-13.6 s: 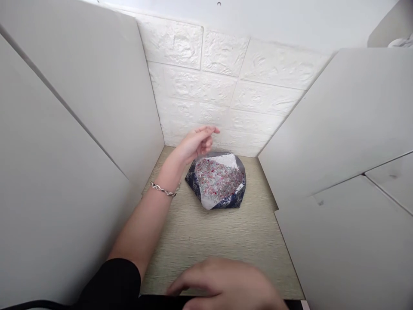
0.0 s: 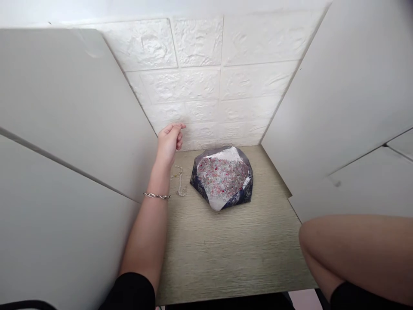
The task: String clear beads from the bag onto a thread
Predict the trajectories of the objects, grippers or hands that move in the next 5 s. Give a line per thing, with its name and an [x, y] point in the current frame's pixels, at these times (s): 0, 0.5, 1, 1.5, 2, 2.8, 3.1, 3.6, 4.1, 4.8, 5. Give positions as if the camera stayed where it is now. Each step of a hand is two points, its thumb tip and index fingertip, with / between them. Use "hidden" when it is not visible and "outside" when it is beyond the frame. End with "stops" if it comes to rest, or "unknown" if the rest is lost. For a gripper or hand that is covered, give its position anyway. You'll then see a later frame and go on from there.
thin thread strung with clear beads: [180, 179] [181, 177] [179, 177] [173, 176] [177, 178] [182, 185] [184, 187] stops
left hand: [183, 124]/[186, 127] [184, 124]/[187, 127] [170, 108]/[175, 114] [137, 90]/[149, 104] [116, 85]/[127, 94] [207, 128]/[210, 134] [211, 142]/[213, 148] [212, 137]/[214, 143] [214, 142]/[214, 150] [216, 146]/[214, 155] [217, 146]/[217, 154]

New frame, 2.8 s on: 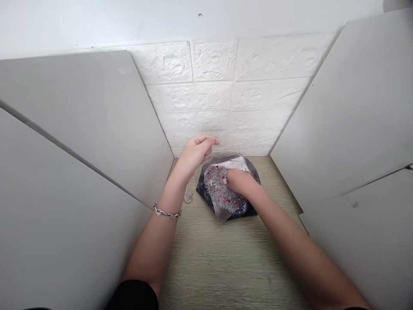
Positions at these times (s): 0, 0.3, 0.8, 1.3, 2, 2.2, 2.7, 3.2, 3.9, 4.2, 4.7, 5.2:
left hand: [216, 140]/[219, 146] [219, 153]/[220, 159] [220, 148]/[222, 153] [222, 153]/[222, 160] [223, 157]/[221, 166] [224, 157]/[224, 165] [225, 156]/[224, 165] [225, 155]/[219, 164] [227, 150]/[222, 161] [231, 145]/[225, 163] [209, 137]/[206, 154] [161, 109]/[169, 132]
right hand: [233, 181]/[228, 181] [235, 183]/[230, 181] [230, 150]/[230, 154] [229, 151]/[230, 151] [228, 151]/[229, 150] [228, 152]/[229, 151] [228, 153]/[228, 151] [227, 154]/[226, 153] [228, 152]/[225, 155] [228, 155]/[229, 162] [293, 115]/[288, 124] [291, 124]/[290, 130]

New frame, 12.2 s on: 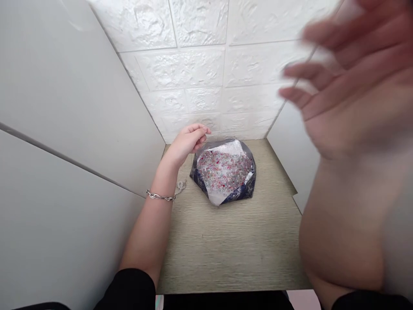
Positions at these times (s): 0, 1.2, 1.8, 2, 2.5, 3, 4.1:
left hand: [209, 132]/[211, 135] [214, 140]/[216, 143] [215, 141]/[217, 144] [216, 142]/[218, 145] [214, 140]/[216, 144] [215, 141]/[216, 145] [224, 145]/[224, 152]

